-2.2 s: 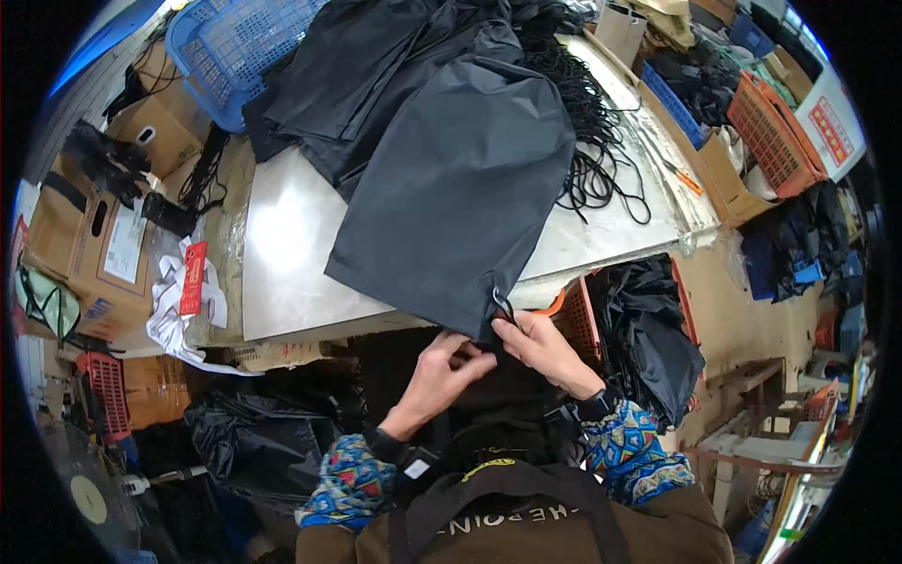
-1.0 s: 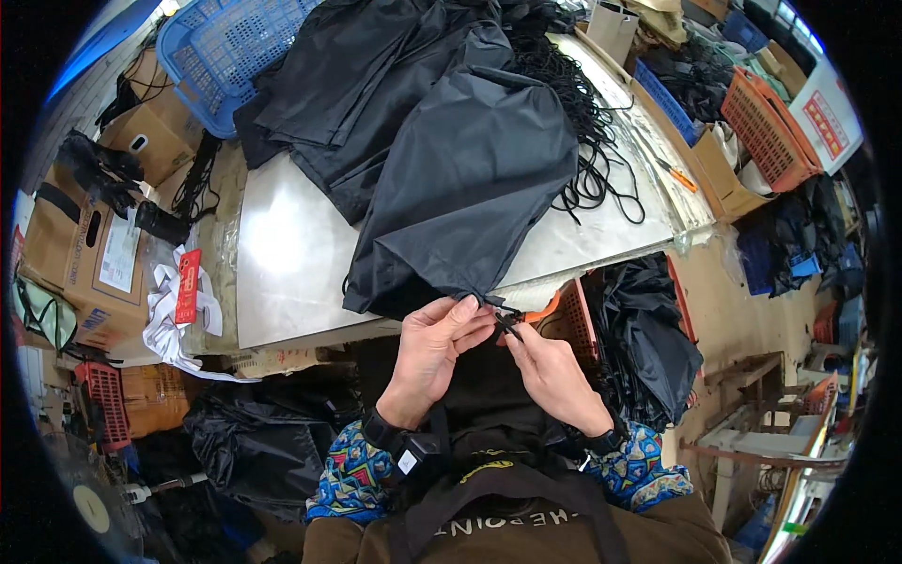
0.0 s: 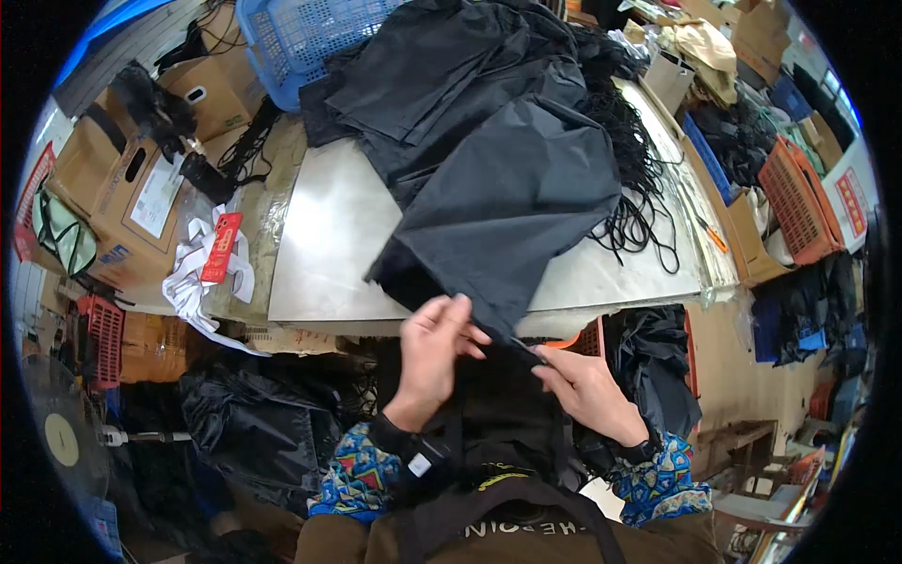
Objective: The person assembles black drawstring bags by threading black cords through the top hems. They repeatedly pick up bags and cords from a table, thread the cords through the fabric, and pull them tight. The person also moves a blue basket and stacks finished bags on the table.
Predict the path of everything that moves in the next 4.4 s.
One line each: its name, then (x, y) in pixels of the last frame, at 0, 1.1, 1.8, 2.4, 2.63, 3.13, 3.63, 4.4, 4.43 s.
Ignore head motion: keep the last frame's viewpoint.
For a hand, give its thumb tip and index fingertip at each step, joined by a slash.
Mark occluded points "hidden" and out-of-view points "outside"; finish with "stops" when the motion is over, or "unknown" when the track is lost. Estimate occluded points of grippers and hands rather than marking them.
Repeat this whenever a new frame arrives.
black drawstring bag: (505, 211) (597, 207) (619, 355) (378, 177) (373, 169) stops
metal wire threading tool: (530, 352) hidden (813, 308) (719, 404) (691, 386) (590, 327) (598, 313) (519, 345) (519, 345)
black cord: (526, 352) hidden hidden hidden (224, 262) stops
black cord: hidden hidden hidden hidden hidden (581, 283) (504, 323) (513, 302) (513, 302)
left hand: (472, 304)/(479, 318) (542, 317)/(532, 320) (603, 288)/(607, 254) (252, 238)/(262, 238) (279, 263)/(246, 260) (554, 326)/(573, 302) (162, 545)/outside (487, 350)/(498, 348) (486, 350)/(496, 349)
right hand: (546, 374)/(546, 360) (598, 231)/(604, 200) unknown

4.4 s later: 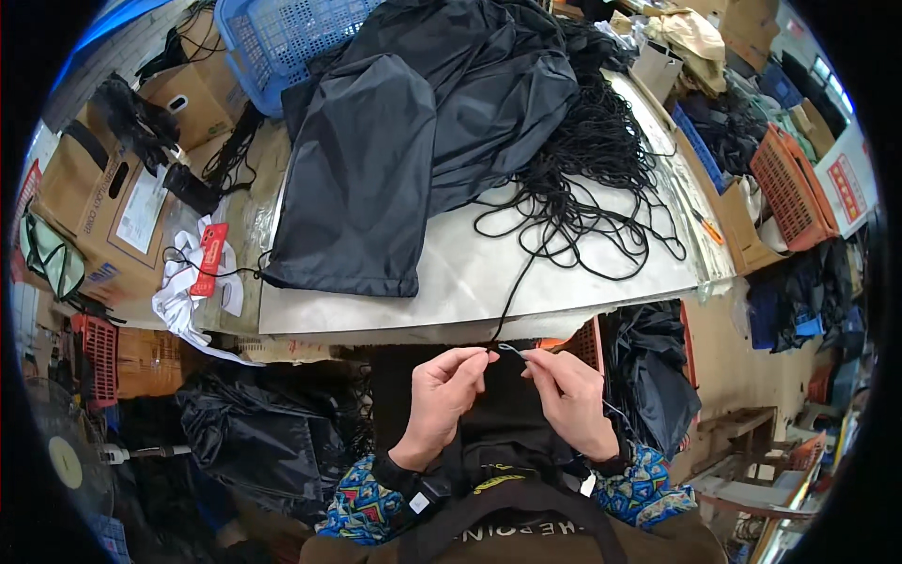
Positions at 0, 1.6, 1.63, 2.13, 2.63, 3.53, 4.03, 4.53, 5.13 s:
black drawstring bag: (355, 180) (343, 174) (341, 174) (329, 230) (320, 238) (315, 241) (292, 226) (287, 236) (361, 223)
metal wire threading tool: (516, 351) (494, 347) (491, 346) (431, 319) (429, 318) (411, 348) (411, 322) (462, 343) (474, 345)
black cord: (211, 271) (211, 271) (211, 271) (211, 271) (211, 271) (211, 271) (211, 271) (194, 338) (284, 326)
black cord: (507, 307) (540, 304) (539, 306) (541, 311) (533, 309) (531, 312) (419, 322) (462, 343) (530, 298)
left hand: (482, 358)/(492, 356) (399, 262)/(406, 278) (397, 257)/(403, 272) (376, 313)/(382, 329) (369, 319)/(384, 332) (371, 321)/(382, 328) (322, 307)/(331, 328) (324, 295)/(350, 324) (428, 301)/(453, 316)
right hand: (536, 367)/(531, 351) (505, 376)/(492, 379) (501, 373)/(489, 374) (439, 335)/(444, 325) (426, 340)/(428, 326) (430, 360)/(432, 352) (492, 340)/(479, 324) (517, 364)/(510, 353) (492, 342)/(484, 358)

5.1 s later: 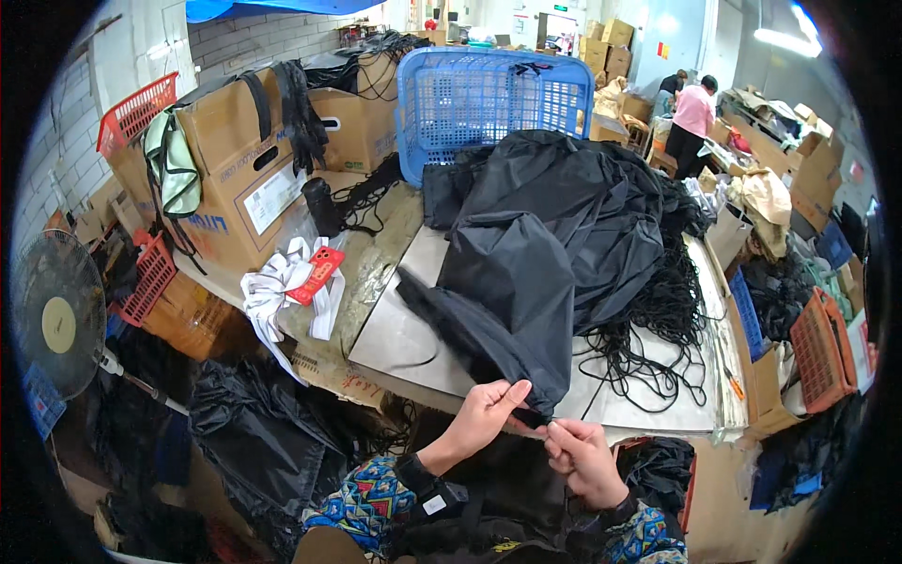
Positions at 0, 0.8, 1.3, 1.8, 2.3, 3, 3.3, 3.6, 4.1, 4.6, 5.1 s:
black drawstring bag: (510, 310) (496, 310) (525, 321) (589, 270) (560, 306) (570, 337) (570, 334) (580, 322) (582, 321) (573, 327) (591, 353)
metal wire threading tool: (538, 426) (548, 432) (619, 393) (713, 322) (734, 499) (580, 389) (577, 385) (573, 406) (553, 429) (568, 437) (570, 454)
black cord: (420, 358) (375, 361) (420, 363) hidden hidden (466, 387) hidden hidden hidden hidden hidden
black cord: (592, 402) (588, 412) (595, 407) (696, 322) (658, 455) (573, 394) (565, 389) (554, 414) (538, 431) (566, 435) (569, 453)
left hand: (523, 382)/(533, 400) (428, 327)/(444, 336) (499, 368)/(510, 384) (558, 397)/(561, 385) (448, 331)/(458, 328) (505, 467)/(507, 460) (527, 432)/(526, 440) (525, 407)/(527, 416) (540, 412)/(538, 422) (541, 415)/(538, 427) (548, 431)/(545, 445)
right hand: (553, 427)/(543, 438) (561, 440)/(561, 432) (562, 436)/(556, 438) (678, 334)/(673, 301) (781, 493)/(782, 479) (561, 392)/(567, 418) (558, 388)/(559, 408) (573, 426)/(572, 410) (555, 445)/(560, 425) (581, 453)/(582, 443) (577, 460)/(577, 460)

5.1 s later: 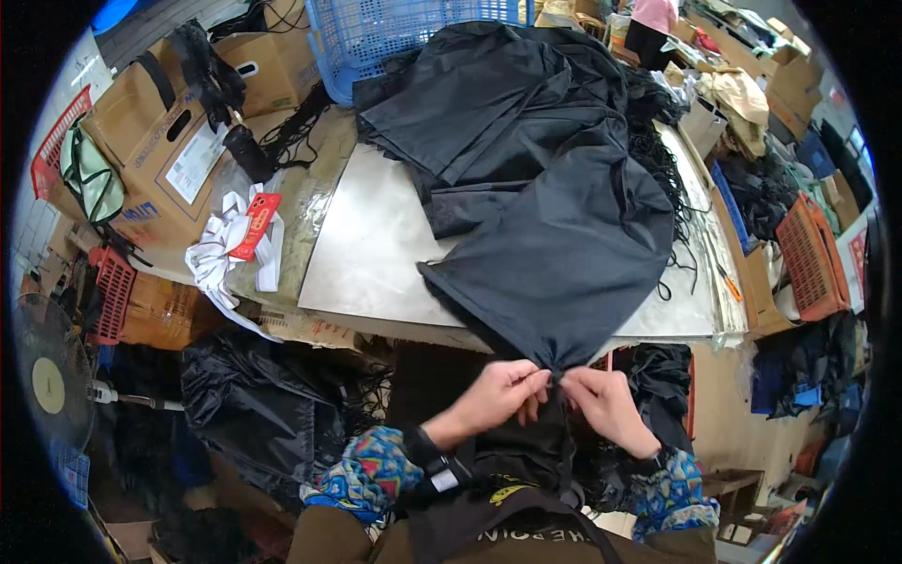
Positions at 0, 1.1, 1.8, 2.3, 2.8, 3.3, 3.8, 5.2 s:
black drawstring bag: (567, 257) (611, 299) (551, 363) (516, 380) (290, 189) (309, 202) (300, 215) (292, 215)
black drawstring bag: hidden hidden hidden hidden hidden hidden (557, 187) (521, 176)
metal wire threading tool: (558, 378) (617, 181) (820, 276) (758, 312) (677, 300) (576, 286) (614, 367) (547, 195)
black cord: (557, 378) (603, 183) (786, 276) (659, 295) (476, 263) (360, 245) stops
pile of black bags: (486, 106) (486, 106) (486, 106) (486, 106) (486, 106) (486, 106) (485, 104) (495, 89)
left hand: (529, 355)/(528, 370) (499, 341)/(487, 332) (500, 280)/(497, 251) (452, 287)/(446, 288) (166, 257)/(179, 254) (294, 222)/(279, 204) (341, 179)/(326, 168) (404, 218)/(409, 200)
right hand: (567, 386)/(567, 384) (615, 214)/(594, 200) (818, 283)/(814, 263) (769, 336)/(777, 309) (757, 386)/(758, 381) (606, 300)/(592, 281) (575, 209)/(574, 197) (568, 212)/(569, 220)

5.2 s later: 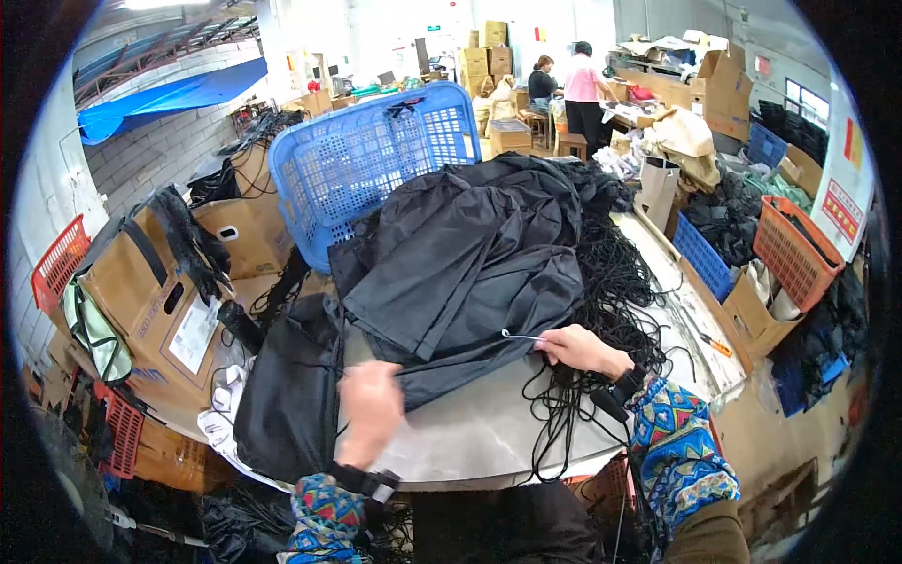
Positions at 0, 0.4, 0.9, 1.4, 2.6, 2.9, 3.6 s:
black drawstring bag: (493, 324) (479, 308) (466, 341) stops
metal wire threading tool: (521, 336) (559, 331) (508, 387) (561, 371) (544, 440) (528, 468) (524, 481)
black cord: hidden hidden (543, 436) (499, 392) (474, 449) (510, 469) (507, 478)
left hand: (395, 390)/(396, 373) (477, 367)/(475, 348) (540, 405)/(541, 393) (424, 392)/(438, 396) (470, 470)/(477, 460) (505, 479)/(511, 472) (497, 481)/(503, 479)
right hand: (543, 347)/(547, 352) (568, 342)/(567, 331) (533, 387)/(525, 363) (571, 366)/(569, 349) (588, 463)/(568, 448) (561, 499)/(547, 481) (560, 502)/(547, 482)

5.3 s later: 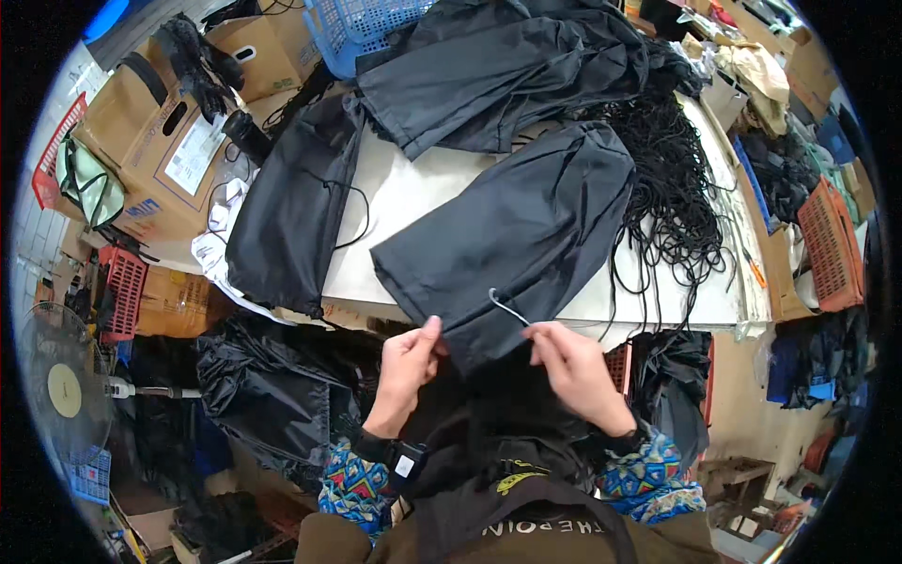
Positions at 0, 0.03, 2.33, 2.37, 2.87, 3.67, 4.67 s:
black drawstring bag: (510, 243) (512, 242) (530, 210) (530, 210) (531, 210) (535, 203) (561, 170)
metal wire threading tool: (509, 309) (502, 307) (562, 322) (562, 322) (558, 321) (586, 327) hidden
black cord: (606, 324) (603, 324) (570, 317) (570, 317) (562, 315) (579, 320) (645, 286)
left hand: (427, 322)/(440, 347) (442, 324)/(452, 345) (511, 285)/(528, 296) (514, 286)/(530, 297) (510, 285)/(525, 297) (551, 293)/(552, 311) (558, 298)/(557, 284)
right hand: (545, 342)/(537, 336) (531, 340)/(526, 331) (582, 351)/(582, 336) (581, 351)/(582, 336) (578, 347)/(579, 334) (595, 341)/(594, 328) (674, 274)/(682, 238)

